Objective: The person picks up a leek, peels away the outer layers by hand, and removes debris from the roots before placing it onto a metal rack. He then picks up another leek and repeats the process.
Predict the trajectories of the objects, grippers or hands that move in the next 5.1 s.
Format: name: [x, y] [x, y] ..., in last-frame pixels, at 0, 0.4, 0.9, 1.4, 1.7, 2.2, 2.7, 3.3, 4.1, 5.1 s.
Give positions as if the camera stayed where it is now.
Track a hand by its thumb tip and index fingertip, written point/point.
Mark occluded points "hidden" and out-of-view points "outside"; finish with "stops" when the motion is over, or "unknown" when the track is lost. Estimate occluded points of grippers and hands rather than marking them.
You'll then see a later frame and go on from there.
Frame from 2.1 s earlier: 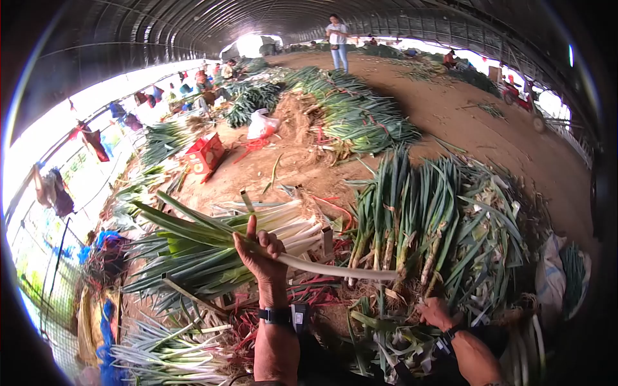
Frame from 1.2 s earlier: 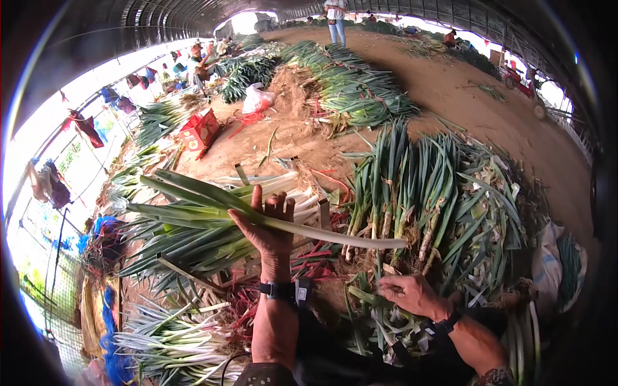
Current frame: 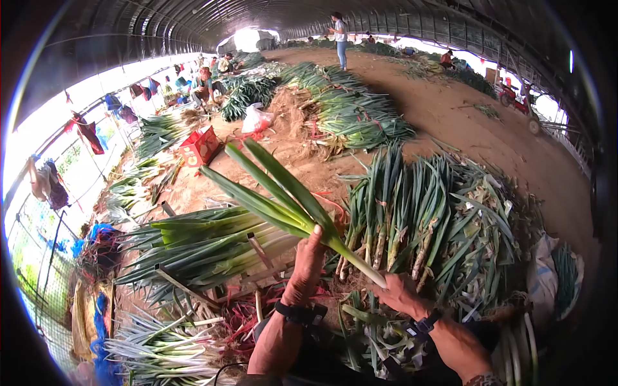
leek with white stalk and green leaves: [317, 232] [367, 252] [295, 236] [257, 236] [243, 239] [192, 237] [222, 221] [222, 221] [222, 221] hidden
leek with thick stalk and broad green leaves: hidden hidden hidden hidden hidden hidden hidden [275, 370] [253, 377] [305, 272]
left hand: [315, 228]/[332, 226] [375, 259]/[377, 266] [285, 224]/[305, 231] [228, 239]/[244, 230] [218, 241]/[230, 236] [170, 234]/[177, 231] [220, 219]/[227, 222] [253, 343]/[255, 347] [277, 359]/[271, 358] [336, 283]/[350, 272]
right hand: [370, 287]/[374, 283] [360, 285]/[359, 284] [398, 302]/[396, 295] [400, 319]/[399, 312] [395, 328]/[394, 321] [392, 333]/[391, 330] [390, 335]/[391, 332] [387, 338]/[387, 335] [384, 344]/[384, 341] [388, 305]/[397, 263]

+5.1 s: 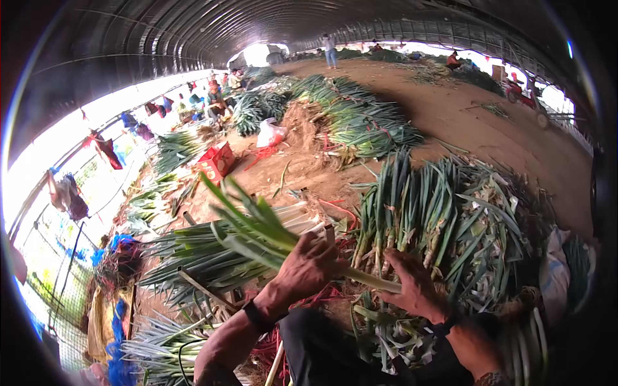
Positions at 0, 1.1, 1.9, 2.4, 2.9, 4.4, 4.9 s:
leek with thick stalk and broad green leaves: [301, 253] [371, 208] [384, 220] [372, 224] [373, 219] [243, 247] [261, 252]
left hand: [335, 271]/[347, 261] [376, 232]/[379, 231] [368, 233]/[379, 235] [388, 257]/[386, 261] [358, 227]/[362, 223] [218, 238]/[232, 226] [236, 242]/[247, 234]
right hand: [383, 292]/[388, 253] [405, 264]/[408, 260] [395, 278]/[386, 284] [404, 269]/[394, 280] [402, 264]/[396, 275] [433, 341]/[438, 344] [364, 300]/[358, 304]

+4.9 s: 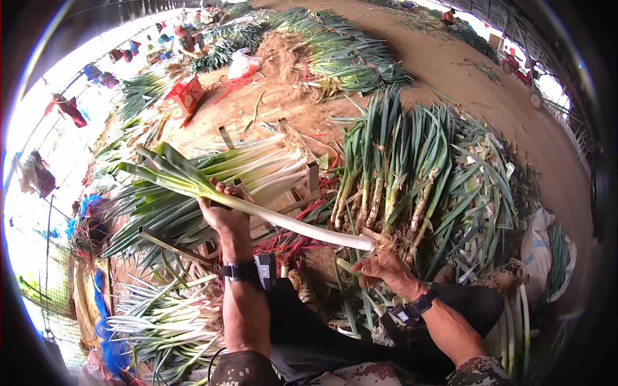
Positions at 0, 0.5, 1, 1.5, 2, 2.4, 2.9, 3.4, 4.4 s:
leek with thick stalk and broad green leaves: [232, 202] [227, 196] [270, 177] [186, 180] [192, 200] [221, 202] [220, 209] stops
leek with long stalk and fanned green leaves: hidden hidden hidden hidden hidden hidden hidden [251, 346] [228, 263]
left hand: [200, 191]/[212, 179] [201, 191]/[216, 177] [261, 167]/[274, 167] [174, 180]/[182, 181] [185, 197]/[194, 199] [221, 198]/[228, 202] [231, 242]/[238, 249] [260, 334]/[256, 333] [291, 272]/[296, 264]
right hand: [367, 266]/[357, 269] [396, 267]/[394, 269] [379, 273]/[381, 265] [398, 275]/[398, 272] [392, 284]/[391, 282] [389, 285]/[387, 285] [388, 288]/[387, 286] [386, 296]/[385, 294] [344, 276]/[342, 250]

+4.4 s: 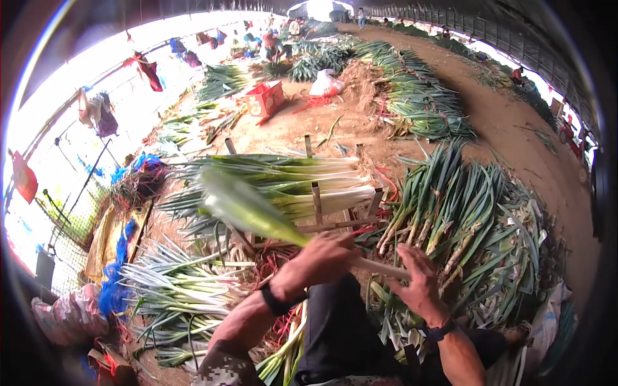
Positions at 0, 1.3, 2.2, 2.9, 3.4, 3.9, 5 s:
leek with long stalk and fanned green leaves: [301, 241] [426, 219] [417, 210] [350, 195] [364, 194] [374, 199] [380, 202]
left hand: [352, 263]/[358, 257] [428, 224]/[427, 220] [417, 200]/[422, 203] [330, 171]/[340, 167] [346, 171]/[359, 165] [345, 169]/[371, 168] [354, 174]/[380, 172]
right hand: [394, 275]/[401, 250] [429, 234]/[423, 234] [433, 228]/[426, 227] [431, 282]/[428, 286] [401, 253]/[405, 244] [406, 246]/[407, 244] [401, 242]/[403, 236]

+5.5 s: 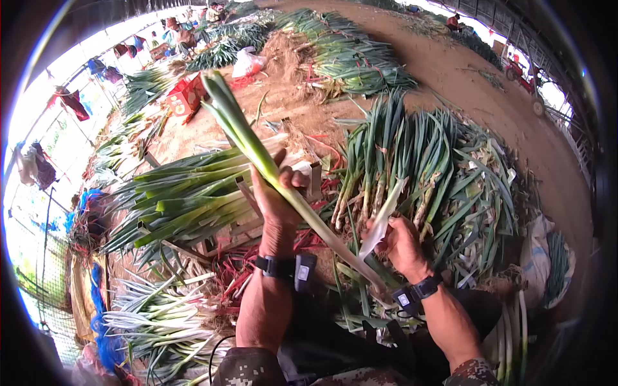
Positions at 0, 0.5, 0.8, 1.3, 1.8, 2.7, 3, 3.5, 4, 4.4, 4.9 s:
leek with long stalk and fanned green leaves: [285, 190] [246, 202] [258, 204] [260, 196] [263, 198] [266, 198] [271, 201] [271, 195] [266, 197] [252, 190] [269, 197]
left hand: [250, 163]/[282, 151] [201, 180]/[225, 161] [201, 190]/[219, 172] [207, 178]/[224, 171] [207, 179]/[223, 165] [214, 172]/[227, 174] [225, 173]/[234, 174] [220, 169]/[234, 161] [209, 174]/[229, 155] [221, 170]/[230, 164] [228, 175]/[232, 170]
right hand: [391, 217]/[377, 218] [406, 295]/[408, 292] [389, 268]/[387, 244] [392, 260]/[380, 266] [376, 258]/[375, 255] [396, 246]/[397, 233] [388, 250]/[392, 241] [388, 255]/[393, 246] [379, 261]/[381, 252] [376, 262]/[379, 251] [391, 249]/[392, 241]

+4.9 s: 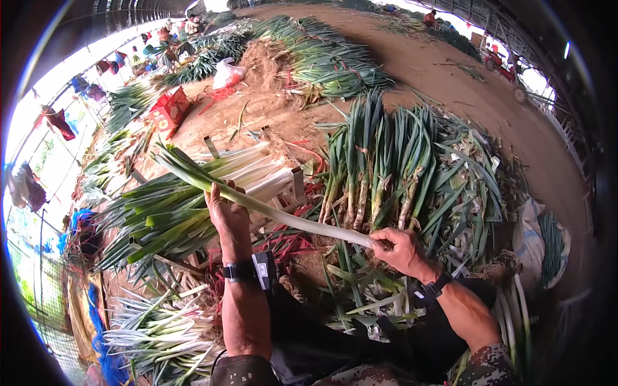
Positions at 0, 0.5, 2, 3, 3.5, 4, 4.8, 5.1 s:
leek with long stalk and fanned green leaves: [251, 204] [254, 206] [264, 203] [282, 186] [282, 200] [276, 209] [145, 191] [169, 174]
left hand: [211, 185]/[215, 180] [212, 188]/[215, 184] [208, 184]/[239, 167] [239, 183]/[266, 164] [239, 178]/[269, 184] [250, 185]/[263, 195] [122, 201]/[130, 200] [143, 177]/[152, 176]
right hand: [375, 245]/[375, 237] [377, 239]/[376, 236] [379, 299]/[374, 298] [388, 296]/[379, 294] [392, 299]/[382, 296] [392, 288]/[388, 283] [383, 287]/[379, 283] [378, 286]/[377, 284]

